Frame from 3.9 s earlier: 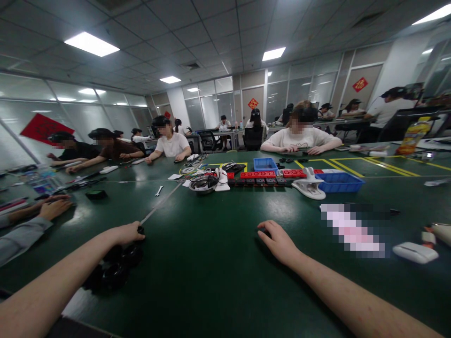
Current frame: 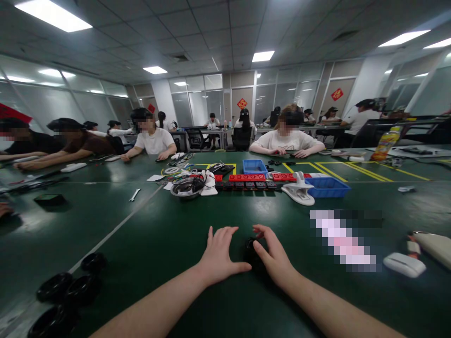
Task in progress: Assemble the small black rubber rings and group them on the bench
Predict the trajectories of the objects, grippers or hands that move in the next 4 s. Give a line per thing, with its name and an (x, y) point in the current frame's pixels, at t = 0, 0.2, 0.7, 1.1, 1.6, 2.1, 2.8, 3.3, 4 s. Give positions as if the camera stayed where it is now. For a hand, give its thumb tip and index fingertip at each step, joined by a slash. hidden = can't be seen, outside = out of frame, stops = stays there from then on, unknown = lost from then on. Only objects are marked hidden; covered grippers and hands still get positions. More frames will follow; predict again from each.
small black rubber ring: (255, 252) (252, 249) (246, 261) (243, 266) (250, 263) (246, 263) (249, 262) (246, 263) (250, 263)
left hand: (254, 264)/(242, 229) (258, 266)/(248, 244) (247, 276)/(247, 256) (246, 288)/(250, 268) (257, 288)/(249, 259) (247, 283)/(253, 257) (256, 285)/(246, 255) (248, 282)/(252, 256) (256, 294)/(252, 249)
right hand: (255, 241)/(253, 228) (246, 245)/(249, 236) (245, 264)/(237, 255) (250, 274)/(238, 275) (239, 262)/(247, 255) (252, 271)/(242, 281) (239, 265)/(244, 252) (252, 267)/(238, 266) (242, 263)/(244, 246)

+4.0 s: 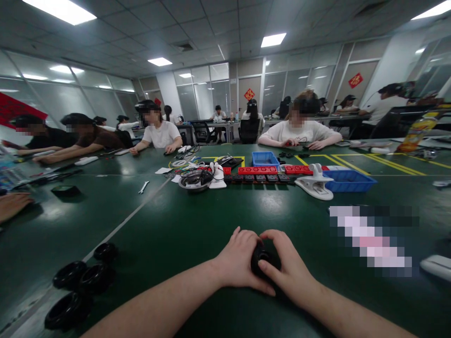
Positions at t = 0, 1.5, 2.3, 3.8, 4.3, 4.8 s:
left hand: (274, 295)/(266, 246) (269, 279)/(259, 260) (263, 284)/(263, 264) unknown
right hand: (259, 262)/(259, 242) (258, 263)/(259, 256) (271, 278)/(256, 287) (265, 277)/(251, 259) (258, 262)/(259, 255) (269, 277)/(257, 284)

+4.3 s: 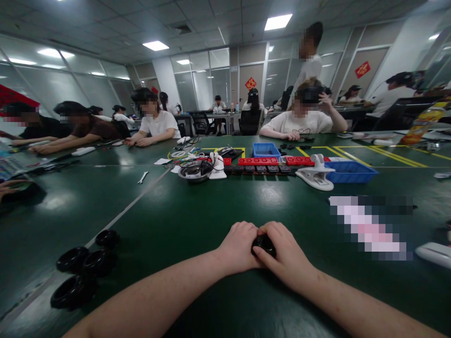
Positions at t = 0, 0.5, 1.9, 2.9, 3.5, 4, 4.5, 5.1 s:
left hand: (267, 261)/(261, 242) (263, 266)/(258, 254) (263, 277)/(266, 257) (270, 261)/(261, 241) (263, 271)/(260, 258) (268, 273)/(267, 237) (266, 266)/(262, 247) (262, 274)/(268, 248)
right hand: (259, 247)/(259, 240) (270, 260)/(257, 267) (268, 264)/(260, 270) (258, 244)/(261, 236) (272, 261)/(262, 275) (260, 257)/(257, 238) (262, 252)/(255, 248) (270, 265)/(258, 276)

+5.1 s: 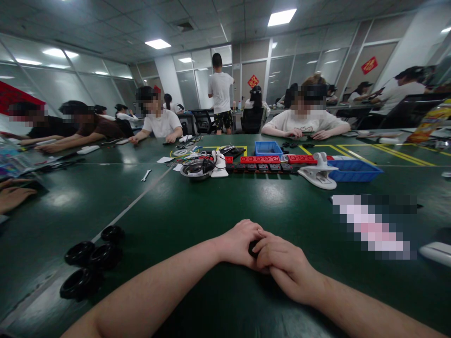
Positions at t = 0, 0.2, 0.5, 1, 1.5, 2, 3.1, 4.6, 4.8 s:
right hand: (271, 261)/(258, 272) (261, 255)/(253, 243) (256, 247)/(261, 239) (261, 248)/(258, 242) (268, 262)/(253, 260) (258, 246)/(260, 241) (263, 258)/(251, 245) (269, 266)/(251, 248) (258, 259)/(256, 236)

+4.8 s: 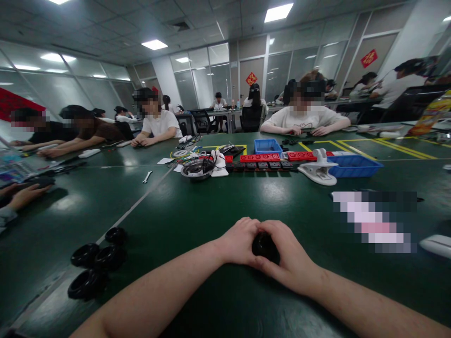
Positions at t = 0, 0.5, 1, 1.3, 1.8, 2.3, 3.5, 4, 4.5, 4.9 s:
left hand: (269, 271)/(268, 235) (268, 260)/(261, 240) (262, 263)/(266, 247) (264, 269)/(271, 236) (271, 265)/(266, 237) (262, 263)/(262, 245) (264, 265)/(264, 243) (262, 270)/(269, 240) (269, 258)/(264, 237) (265, 257)/(264, 237)
right hand: (259, 256)/(256, 233) (259, 244)/(260, 237) (269, 254)/(257, 267) (264, 255)/(250, 243) (259, 243)/(262, 238) (267, 255)/(256, 257) (264, 249)/(256, 243) (265, 262)/(249, 256) (258, 241)/(262, 234) (265, 245)/(255, 237)

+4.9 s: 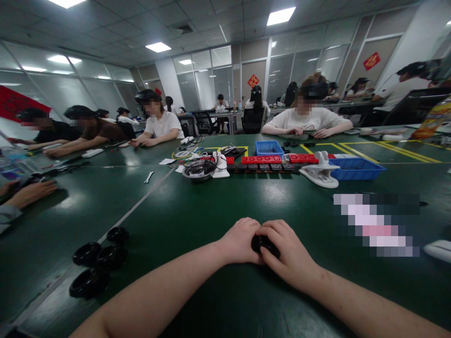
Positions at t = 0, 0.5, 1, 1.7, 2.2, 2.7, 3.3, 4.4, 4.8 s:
left hand: (266, 260)/(265, 239) (265, 267)/(269, 242) (269, 264)/(265, 238) (264, 264)/(262, 247) (269, 268)/(270, 238) (271, 262)/(265, 240) (264, 263)/(262, 247) (273, 267)/(264, 244) (267, 266)/(263, 245)
right hand: (266, 247)/(257, 238) (266, 259)/(253, 251) (259, 248)/(262, 238) (272, 259)/(259, 260) (263, 258)/(255, 239) (258, 245)/(264, 238) (270, 255)/(256, 253) (260, 248)/(264, 243) (262, 250)/(260, 244)

